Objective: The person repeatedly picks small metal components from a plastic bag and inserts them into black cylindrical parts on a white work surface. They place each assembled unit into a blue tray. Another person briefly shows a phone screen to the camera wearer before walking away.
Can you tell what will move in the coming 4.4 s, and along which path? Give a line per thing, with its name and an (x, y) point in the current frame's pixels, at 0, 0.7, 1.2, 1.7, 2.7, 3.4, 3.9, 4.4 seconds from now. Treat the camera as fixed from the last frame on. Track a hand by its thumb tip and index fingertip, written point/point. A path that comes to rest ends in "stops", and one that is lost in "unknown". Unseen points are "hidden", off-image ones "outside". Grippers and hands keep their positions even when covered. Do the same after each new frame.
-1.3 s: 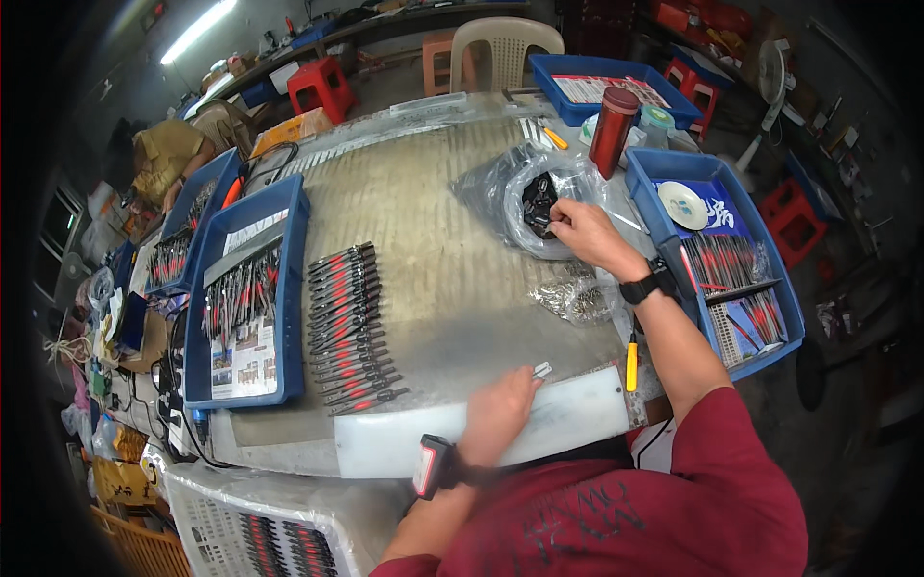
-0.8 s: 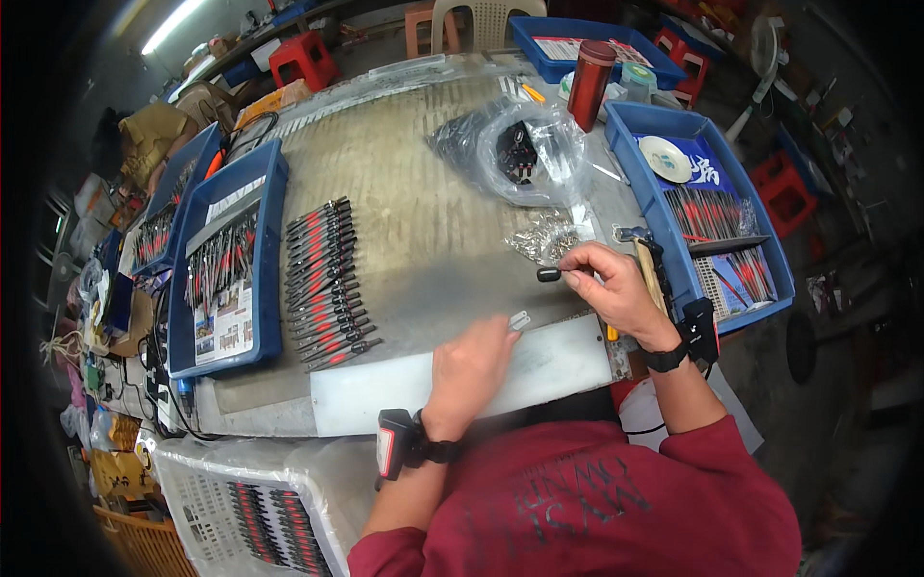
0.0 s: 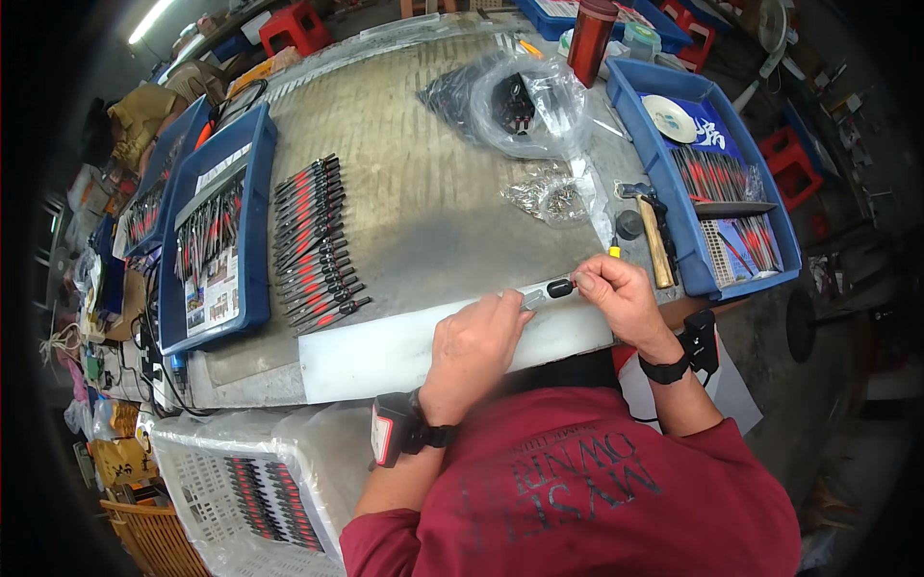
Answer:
silver metal utility knife body: (530, 299) (533, 309) (534, 316) (535, 322) (543, 337) stops
small black plastic end cap: (560, 288) (557, 302) (554, 304) (550, 313) (554, 333) stops
left hand: (522, 317)/(514, 300) (524, 327)/(516, 313) (527, 328)/(519, 314) (531, 334)/(525, 319) (542, 345)/(526, 341) (543, 351)/(536, 334) stops
right hand: (576, 279)/(572, 281) (572, 287)/(567, 296) (568, 292)/(567, 295) (563, 302)/(566, 306) (562, 338)/(558, 321) (567, 342)/(566, 323) stops

